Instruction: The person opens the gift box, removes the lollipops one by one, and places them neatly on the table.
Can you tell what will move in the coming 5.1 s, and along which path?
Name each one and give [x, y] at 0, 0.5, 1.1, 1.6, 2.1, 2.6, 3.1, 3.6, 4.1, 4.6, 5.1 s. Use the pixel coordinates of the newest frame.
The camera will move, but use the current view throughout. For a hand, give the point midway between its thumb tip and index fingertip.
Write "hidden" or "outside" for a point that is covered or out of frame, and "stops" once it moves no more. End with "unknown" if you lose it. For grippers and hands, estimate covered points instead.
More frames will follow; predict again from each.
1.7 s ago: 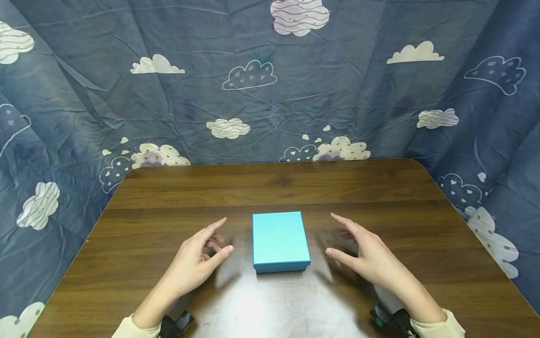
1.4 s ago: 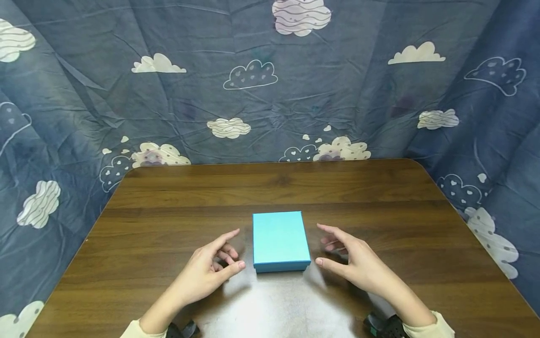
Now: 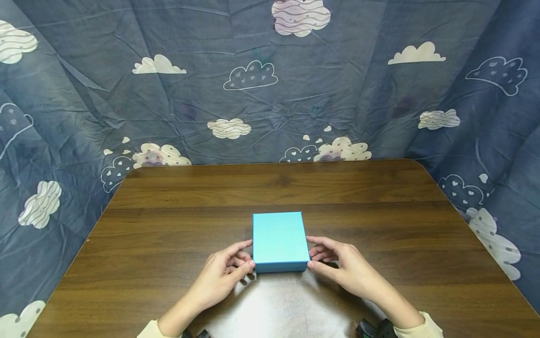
light blue box lid: [280, 238] [280, 236] [280, 235] [280, 234] [281, 232] [280, 229] [275, 225] [256, 222] [234, 222] [214, 226] [204, 228]
left hand: [263, 252] [264, 250] [264, 248] [264, 247] [264, 245] [263, 243] [256, 239] [235, 237] [211, 237] [186, 231] [176, 234]
right hand: [313, 249] [313, 247] [314, 245] [314, 244] [314, 243] [315, 240] [311, 237] [295, 231] [274, 232] [258, 238] [251, 239]

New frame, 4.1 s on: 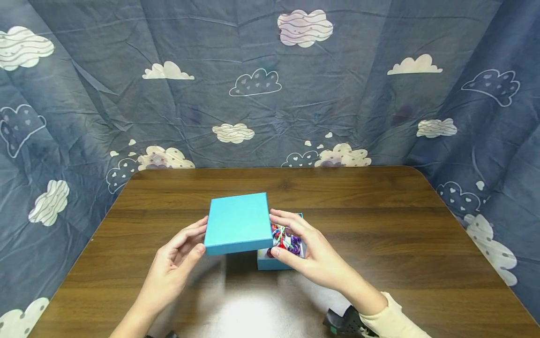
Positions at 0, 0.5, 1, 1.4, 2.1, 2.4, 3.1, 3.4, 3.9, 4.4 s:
light blue box lid: [239, 223] [219, 225] [209, 227] [199, 229] [192, 228] [189, 231] [190, 243] [190, 245] [192, 247] [193, 248]
left hand: [216, 236] [192, 230] [182, 233] [176, 236] [178, 243] [177, 248] [178, 258] [177, 261] stops
right hand: [278, 232] [262, 238] [255, 239] [248, 240] [235, 245] [230, 249] [228, 254] [226, 254] stops

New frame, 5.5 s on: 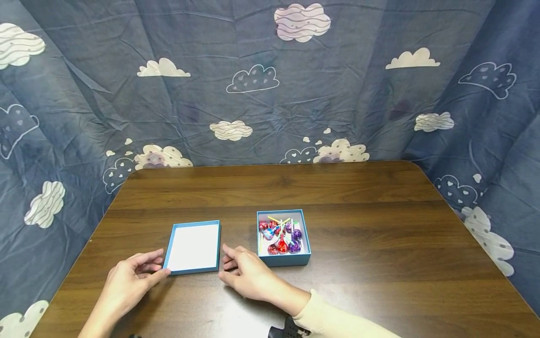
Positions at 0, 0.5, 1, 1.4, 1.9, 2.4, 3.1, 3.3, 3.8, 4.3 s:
left hand: [177, 261] [204, 245] [250, 241] [265, 241] stops
right hand: [229, 259] [254, 268] [297, 238] [304, 237] [301, 242] [300, 244] [300, 245] [300, 243] [302, 236] [305, 225]

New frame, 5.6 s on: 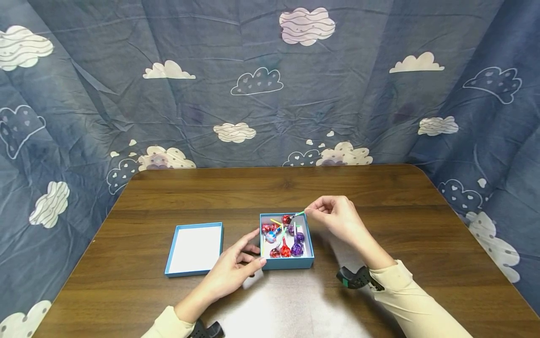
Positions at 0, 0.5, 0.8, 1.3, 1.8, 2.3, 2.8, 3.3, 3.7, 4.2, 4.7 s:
dark red lollipop with green stick: [287, 220] [292, 212] [296, 210] [310, 209] [321, 214] [323, 221] [323, 224] [325, 226] stops
right hand: [315, 210] [322, 205] [328, 204] [341, 205] [351, 210] [351, 216] [351, 220] [355, 223] stops

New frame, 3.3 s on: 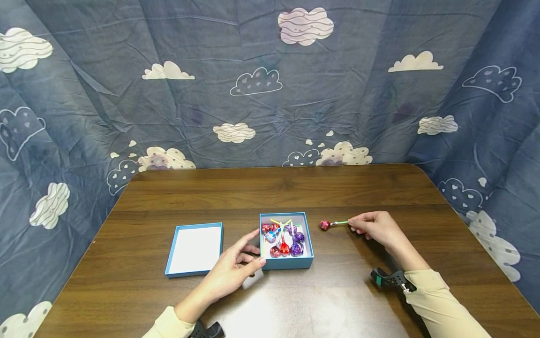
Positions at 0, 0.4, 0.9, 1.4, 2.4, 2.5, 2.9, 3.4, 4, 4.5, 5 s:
right hand: [355, 222] [355, 222] [356, 223] [356, 222] [341, 212] [339, 212] [328, 211] [316, 211] [307, 213] [302, 217] [299, 222]

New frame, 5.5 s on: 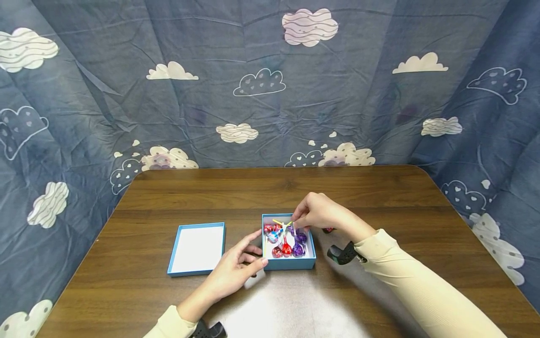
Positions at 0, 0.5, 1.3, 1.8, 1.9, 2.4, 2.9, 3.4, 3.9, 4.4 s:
purple lollipop with white stick: [299, 250] [299, 250] [298, 248] [296, 244] [296, 244] [292, 237] [293, 230] [293, 226] [295, 223] [299, 222]
right hand: [301, 223] [301, 225] [305, 225] [306, 223] [307, 223] [312, 220] [317, 218] [321, 216] [326, 214] [332, 214]

